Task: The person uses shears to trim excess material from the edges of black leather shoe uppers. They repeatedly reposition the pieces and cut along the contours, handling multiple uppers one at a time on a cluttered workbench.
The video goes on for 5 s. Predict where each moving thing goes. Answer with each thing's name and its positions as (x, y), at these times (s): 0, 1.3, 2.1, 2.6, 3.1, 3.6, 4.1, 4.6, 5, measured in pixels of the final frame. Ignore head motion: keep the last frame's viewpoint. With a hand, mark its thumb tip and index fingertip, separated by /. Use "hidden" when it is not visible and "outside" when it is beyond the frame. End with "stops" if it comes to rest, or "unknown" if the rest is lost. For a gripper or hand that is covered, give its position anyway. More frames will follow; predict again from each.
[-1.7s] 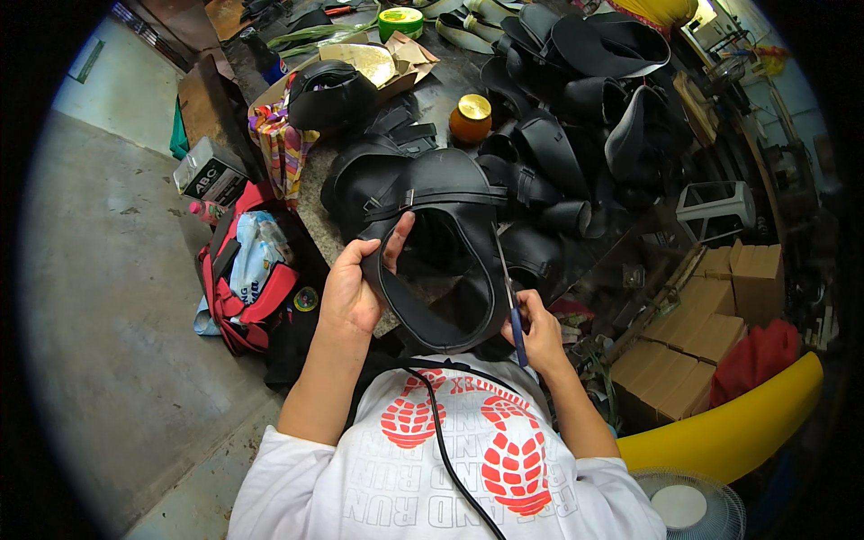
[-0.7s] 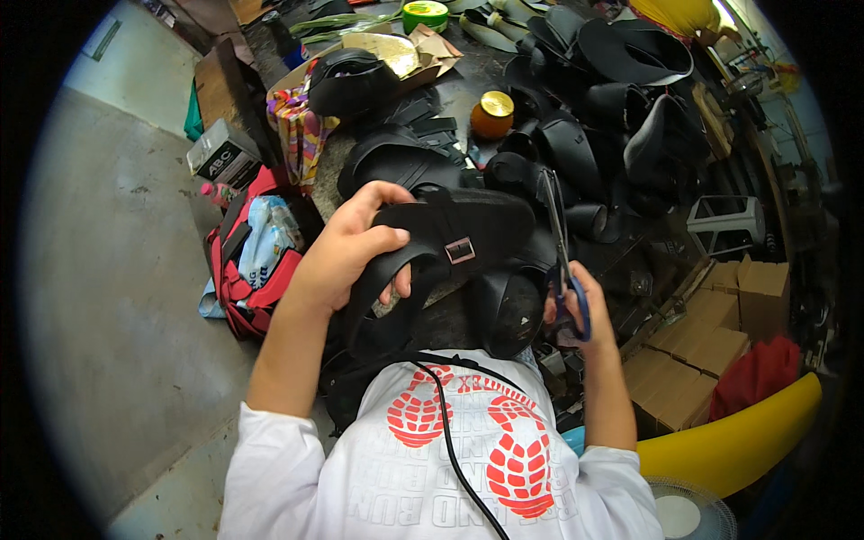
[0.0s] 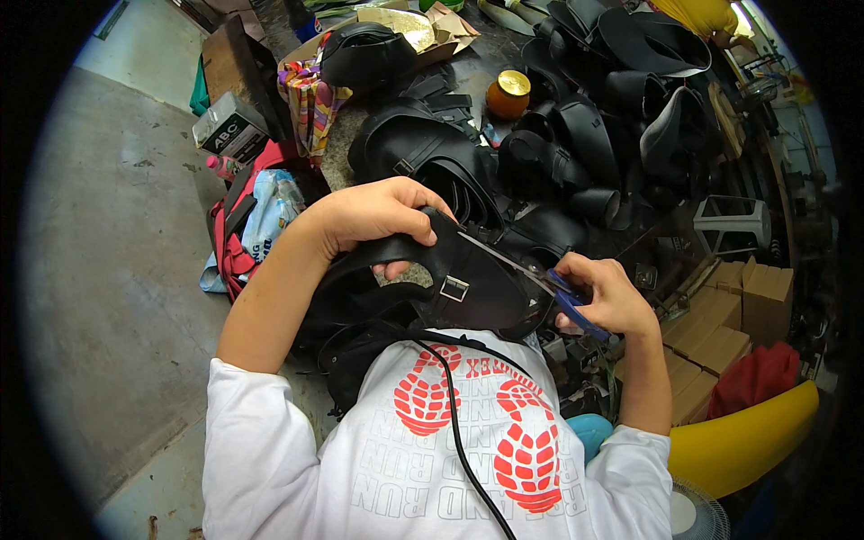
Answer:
blue-handled shears: (537, 279) (618, 262) (601, 278) (601, 275) (599, 275) (597, 272) (587, 270) (594, 257) (611, 229)
black buckled shoe upper: (445, 277) (554, 290) (527, 283) (529, 282) (535, 282) (538, 286) (534, 292) (509, 273) (526, 305)
stack of nested black shoe uppers: (421, 159) (421, 159) (409, 171) (407, 140) stops
left hand: (430, 240)/(451, 235) (507, 258)/(514, 243) (500, 239)/(476, 186) (443, 205)/(457, 165) (480, 247)/(511, 240) (505, 263)/(501, 236) (496, 298)/(502, 241) (458, 265)/(464, 235) (552, 156)/(528, 133)
right hand: (552, 320)/(564, 282) (587, 289)/(591, 263) (571, 286)/(580, 271) (572, 284)/(579, 270) (572, 279)/(580, 267) (565, 279)/(578, 272) (551, 280)/(568, 277) (555, 266)/(578, 267) (578, 236)/(591, 232)

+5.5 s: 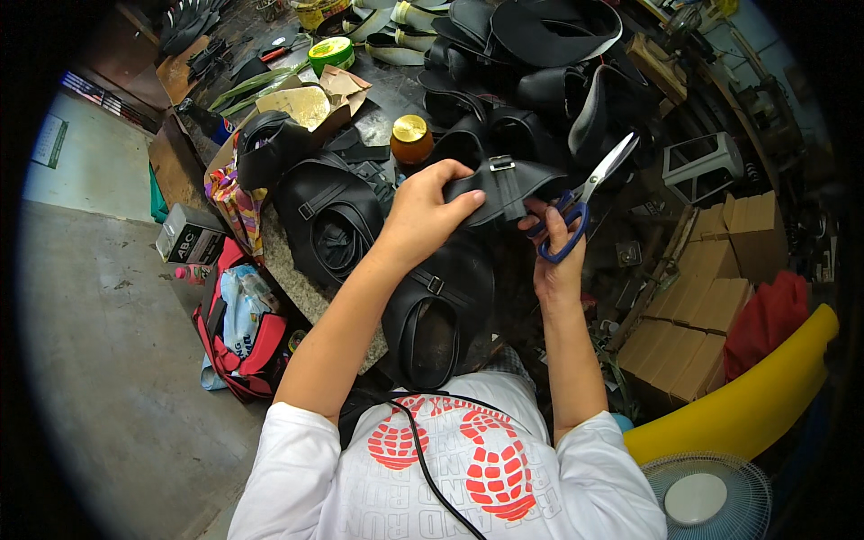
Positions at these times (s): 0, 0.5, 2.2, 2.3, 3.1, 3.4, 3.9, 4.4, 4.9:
blue-handled shears: (583, 197) (526, 198) (483, 300) (479, 296) (528, 283) (515, 295) (504, 304) (533, 269) (494, 271)
black buckled shoe upper: (502, 189) (427, 198) (380, 226) (378, 222) (441, 246) (425, 296) (414, 328) (315, 286) (404, 308)
left hand: (478, 198)/(466, 178) (398, 206)/(402, 183) (414, 244)/(410, 219) (415, 244)/(410, 219) (445, 309)/(438, 295) (403, 355)/(396, 338) (387, 375)/(389, 357) (342, 337)/(341, 295) (436, 383)/(426, 341)
right hand: (551, 208)/(549, 199) (527, 222)/(530, 227) (470, 331)/(482, 308) (469, 334)/(482, 312) (528, 299)/(512, 302) (521, 326)/(516, 307) (524, 340)/(527, 318) (534, 300)/(518, 288) (452, 324)/(468, 292)

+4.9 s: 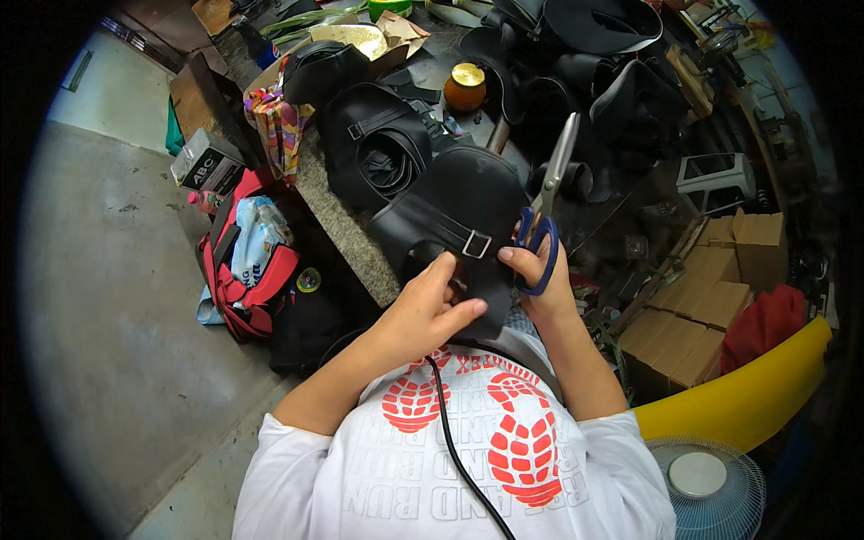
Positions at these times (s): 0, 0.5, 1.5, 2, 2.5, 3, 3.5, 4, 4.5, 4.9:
blue-handled shears: (543, 207) (539, 236) (582, 225) (604, 225) (627, 183) (597, 177) (603, 141) (609, 207) (595, 226) (642, 181)
black buckled shoe upper: (452, 229) (460, 273) (479, 247) (496, 234) stops
black buckled shoe upper: (551, 108) (551, 108) (551, 108) (551, 108) (576, 104) (549, 114) (527, 115) (548, 132) (578, 114) (564, 122)
left hand: (476, 310)/(468, 267) (457, 363)/(460, 331) (479, 258)/(492, 237) (537, 157)/(527, 161) (553, 75)/(562, 79) (507, 90)/(521, 95) (455, 94)/(476, 97) (536, 175)/(549, 158) (550, 123)/(557, 107) (542, 163)/(565, 150)
right hand: (498, 252)/(513, 226) (504, 270)/(520, 254) (551, 242)/(579, 240) (572, 237)/(595, 238) (602, 205)/(612, 199) (594, 197)/(588, 202) (586, 163)/(610, 161) (594, 220)/(587, 221) (605, 255)/(569, 245) (613, 186)/(623, 185)

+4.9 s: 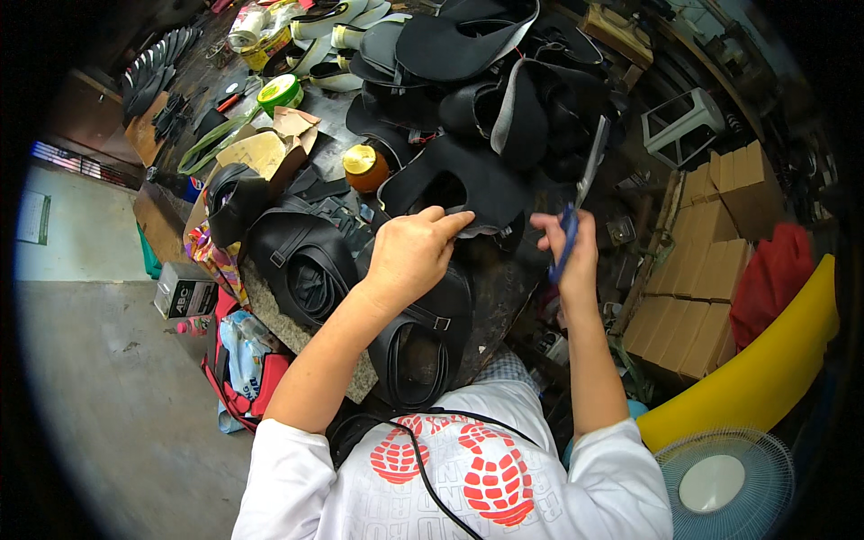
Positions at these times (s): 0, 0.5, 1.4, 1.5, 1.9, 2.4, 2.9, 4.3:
blue-handled shears: (578, 202) (569, 158) (484, 182) (484, 181) (477, 189) (493, 308) (488, 302) (497, 281)
black buckled shoe upper: (456, 186) (450, 187) (420, 213) (419, 215) (407, 213) (353, 240) (388, 291) (405, 270)
left hand: (449, 239)/(470, 214) (435, 288)/(451, 243) (395, 215)/(405, 184) (395, 217)/(405, 186) (385, 224)/(385, 190) (360, 282)/(333, 251) (393, 333)/(375, 306) (422, 248)/(412, 238)
right hand: (544, 223)/(559, 214) (492, 206)/(524, 179) (488, 191)/(498, 209) (485, 192)/(500, 207) (488, 208)/(503, 214) (533, 326)/(497, 339) (533, 308)/(478, 336) (507, 307)/(497, 302)

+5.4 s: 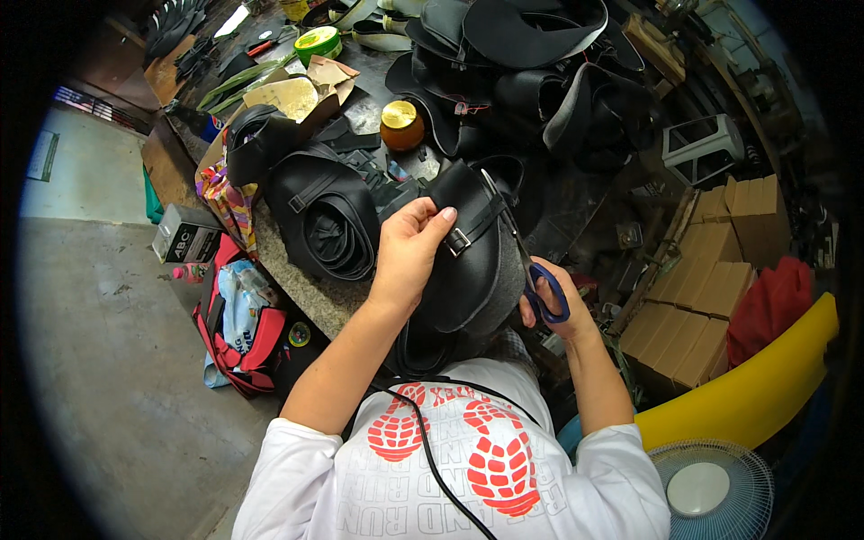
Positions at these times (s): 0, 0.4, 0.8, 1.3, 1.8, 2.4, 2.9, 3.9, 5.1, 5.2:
blue-handled shears: (522, 252) (519, 279) (517, 286) (549, 252) (506, 219) (470, 291) (510, 252) (543, 191) (562, 231) (552, 241)
black buckled shoe upper: (462, 254) (446, 245) (445, 253) (462, 222) (370, 230) (356, 236) (348, 274) (441, 285) (440, 201) (426, 200)
left hand: (453, 207)/(453, 213) (434, 217)/(425, 219) (431, 227)/(425, 222) (435, 231)/(437, 213) (400, 257)/(422, 265) (398, 241)/(411, 256) (398, 317)/(398, 322) (401, 386)/(426, 357) (421, 278)/(431, 230) (420, 279)/(427, 231)
right hand: (540, 276)/(524, 286) (517, 321)/(526, 296) (509, 322)/(514, 306) (491, 298)/(525, 243) (495, 255)/(488, 247) (462, 327)/(474, 317) (470, 317)/(479, 272) (496, 239)/(517, 215) (526, 242)/(552, 239) (529, 244)/(558, 234)

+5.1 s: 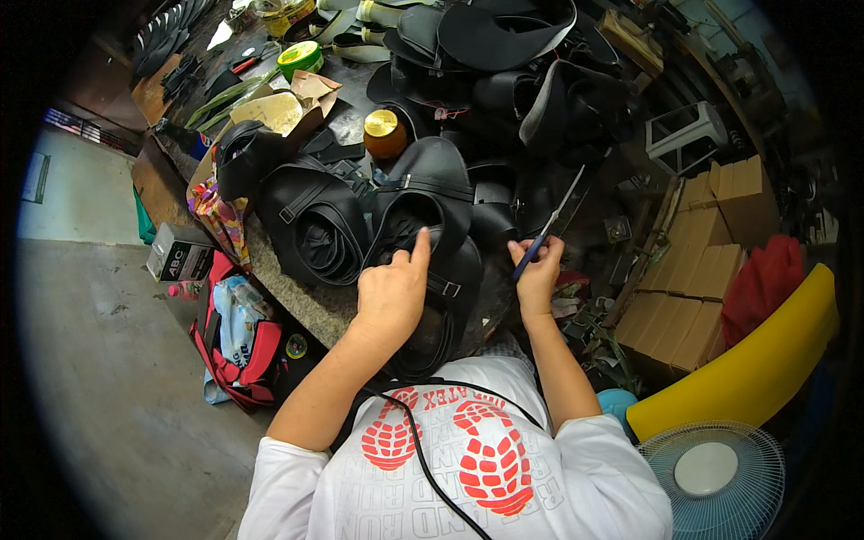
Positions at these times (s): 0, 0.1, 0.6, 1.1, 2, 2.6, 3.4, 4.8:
blue-handled shears: (547, 227) (538, 237) (620, 187) (574, 185) (547, 170) (553, 141) (547, 198) (451, 214)
black buckled shoe upper: (425, 205) (412, 205) (412, 190) (412, 190) (412, 190) (412, 190) (412, 190) hidden
black buckled shoe upper: (494, 200) (494, 200) (520, 193) (514, 222) (506, 203) (506, 203) (506, 203) hidden
black buckled shoe upper: (466, 138) (466, 138) (466, 138) (476, 141) (496, 88) (504, 107) (325, 208) (357, 203)
black shoe upper with pale lining: (510, 92) (510, 92) (510, 92) (510, 92) (491, 31) (502, 50) (428, 139) (428, 139)
left hand: (411, 281)/(418, 233) (410, 281)/(414, 234) (475, 210)/(464, 179) (516, 170)/(497, 152) (484, 90)/(492, 58) (484, 109)/(479, 82) (295, 223)/(276, 205) (374, 195)/(360, 203)
right hand: (512, 240)/(538, 235) (516, 241)/(543, 229) (565, 210)/(593, 196) (535, 218)/(555, 197) (562, 194)/(526, 198) (551, 167)/(528, 179) (548, 219)/(539, 215) (485, 235)/(460, 242)

